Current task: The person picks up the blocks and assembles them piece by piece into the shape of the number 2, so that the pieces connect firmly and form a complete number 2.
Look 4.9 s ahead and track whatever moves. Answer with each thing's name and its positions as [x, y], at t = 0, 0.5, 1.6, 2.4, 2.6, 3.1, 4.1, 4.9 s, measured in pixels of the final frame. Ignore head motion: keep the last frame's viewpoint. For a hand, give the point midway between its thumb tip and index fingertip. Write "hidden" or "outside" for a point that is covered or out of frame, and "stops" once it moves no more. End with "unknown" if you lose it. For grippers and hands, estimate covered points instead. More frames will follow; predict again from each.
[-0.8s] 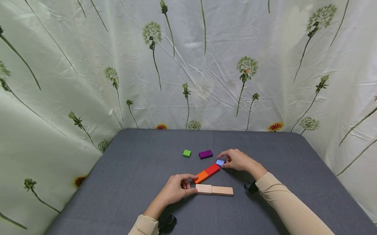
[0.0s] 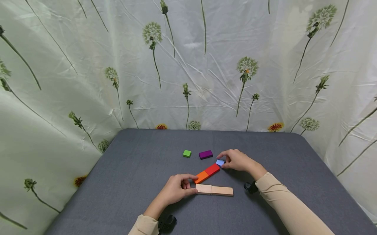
teal square block: hidden hidden [230, 160] [228, 158] [227, 157] [223, 156] stops
right hand: [218, 164] [219, 163] [230, 161] [228, 160] [226, 158] [223, 157] stops

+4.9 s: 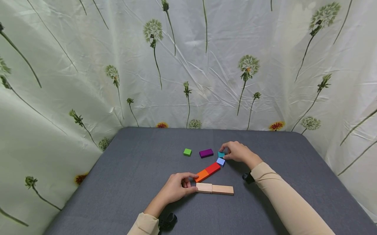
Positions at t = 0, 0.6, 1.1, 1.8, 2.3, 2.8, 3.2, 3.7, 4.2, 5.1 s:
dark green square block: hidden hidden hidden [237, 152] [237, 152] [237, 151] [235, 151] [232, 150] [230, 149] [225, 148]
right hand: [221, 157] [221, 156] [226, 153] [237, 153] [238, 154] [237, 154] [236, 153] [233, 152] [231, 151] [226, 149]

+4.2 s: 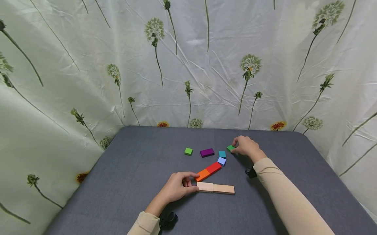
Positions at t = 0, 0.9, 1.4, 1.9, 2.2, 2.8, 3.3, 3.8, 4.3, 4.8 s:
dark green square block: [231, 149] [226, 147] [224, 147] [221, 147] [219, 147] stops
right hand: [232, 151] [227, 149] [225, 147] [220, 148] [219, 148] [218, 148] [218, 148] [218, 148] [214, 149] [209, 153]

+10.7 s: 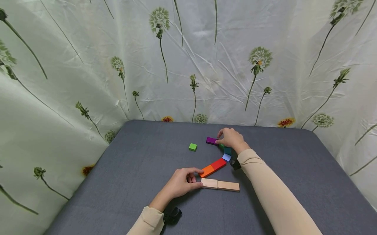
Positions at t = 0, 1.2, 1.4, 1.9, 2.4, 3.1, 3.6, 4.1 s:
right hand: [216, 141] [216, 142] [216, 142] [212, 142] [200, 145] [193, 149] [194, 148] [199, 146]

